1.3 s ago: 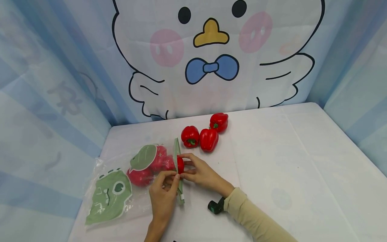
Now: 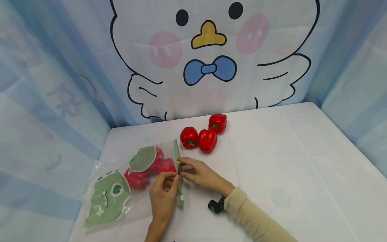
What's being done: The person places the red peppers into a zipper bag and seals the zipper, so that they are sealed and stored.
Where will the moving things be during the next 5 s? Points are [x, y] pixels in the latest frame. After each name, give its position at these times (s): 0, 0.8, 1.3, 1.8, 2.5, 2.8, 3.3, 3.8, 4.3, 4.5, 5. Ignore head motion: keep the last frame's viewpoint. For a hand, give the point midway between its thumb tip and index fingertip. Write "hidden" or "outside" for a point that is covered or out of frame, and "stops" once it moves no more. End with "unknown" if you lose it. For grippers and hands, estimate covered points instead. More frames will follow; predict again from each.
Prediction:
right hand: [180, 167] [190, 147] [205, 133] [212, 132] [212, 138] [211, 139] [211, 141] [211, 140] stops

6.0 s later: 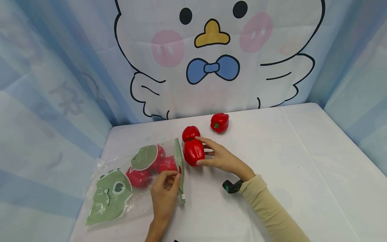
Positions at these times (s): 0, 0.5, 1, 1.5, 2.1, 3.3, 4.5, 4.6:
red bell pepper: [167, 166] [167, 166] [167, 166] [167, 166] [167, 166] [152, 174] [151, 179] [150, 179]
red bell pepper: [193, 153] [188, 162] [186, 163] [184, 165] [183, 167] [174, 172] [165, 167] [165, 167]
right hand: [197, 150] [190, 159] [189, 161] [187, 162] [187, 164] [182, 170] [178, 169] [178, 170]

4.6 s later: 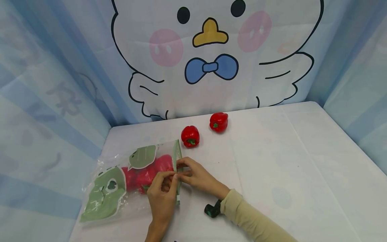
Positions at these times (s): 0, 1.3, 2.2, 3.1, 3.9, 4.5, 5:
left hand: [178, 173] [177, 172] [170, 170] [161, 168] stops
right hand: [177, 170] [191, 139] [193, 132] [194, 136] [196, 137] [194, 137] [192, 139]

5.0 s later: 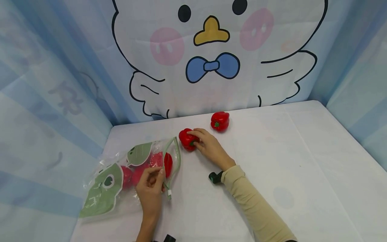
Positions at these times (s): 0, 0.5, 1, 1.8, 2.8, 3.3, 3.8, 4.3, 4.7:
red bell pepper: [141, 176] [141, 176] [142, 176] [141, 177] [141, 178] [135, 181] [133, 183] [134, 185] [131, 187]
red bell pepper: [189, 139] [192, 138] [193, 138] [184, 156] [178, 174] [174, 175] [171, 176] [164, 176] [159, 176]
right hand: [193, 139] [197, 135] [200, 135] [191, 150] [181, 166] [178, 167] [176, 168] [170, 170] [169, 171]

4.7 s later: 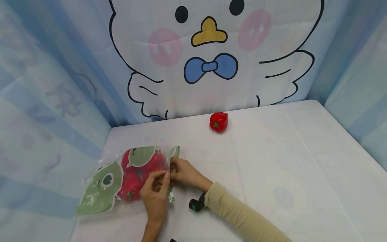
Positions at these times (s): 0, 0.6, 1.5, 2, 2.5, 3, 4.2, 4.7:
clear zipper bag with green dinosaur print: [128, 179] [128, 179] [127, 179] [127, 179] [129, 179] [131, 179] [143, 164] [142, 163]
left hand: [170, 172] [168, 171] [166, 171] [165, 171] [170, 170] [170, 172] [179, 162] [181, 160]
right hand: [168, 172] [167, 175] [172, 169] [181, 156] [196, 132] [216, 121] [230, 117] [224, 119]

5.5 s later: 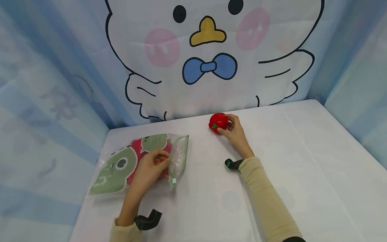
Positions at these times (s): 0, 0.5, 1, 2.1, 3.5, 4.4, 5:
red bell pepper: [218, 123] [214, 126] [208, 134] [183, 155] [176, 149] [170, 149] [169, 149]
left hand: [172, 157] [169, 157] [170, 156] [179, 157] [188, 164] stops
right hand: [223, 122] [220, 125] [215, 132] [189, 151] [185, 152] [184, 154] [186, 153]

